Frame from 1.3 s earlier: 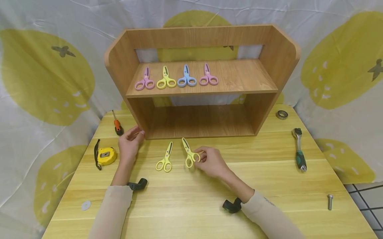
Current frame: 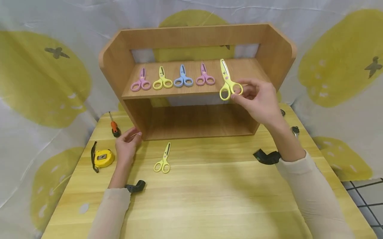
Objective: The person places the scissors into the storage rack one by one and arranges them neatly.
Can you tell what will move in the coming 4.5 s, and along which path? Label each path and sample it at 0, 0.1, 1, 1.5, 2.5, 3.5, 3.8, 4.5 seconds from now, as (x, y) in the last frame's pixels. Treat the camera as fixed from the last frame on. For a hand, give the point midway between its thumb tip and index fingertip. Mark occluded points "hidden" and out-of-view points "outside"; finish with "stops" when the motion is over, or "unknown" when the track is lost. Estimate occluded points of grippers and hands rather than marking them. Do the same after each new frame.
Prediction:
right hand: (230, 89) (232, 84) (226, 77) (226, 80) (208, 120) (165, 164) (160, 168) (160, 171)

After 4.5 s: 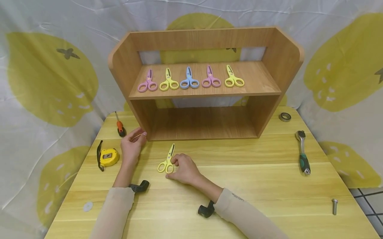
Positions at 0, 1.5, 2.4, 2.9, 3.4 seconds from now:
yellow scissors: (168, 160) (192, 146) (255, 78) (257, 73) (253, 76)
right hand: (165, 171) (195, 153) (260, 85) (261, 76) (257, 77)

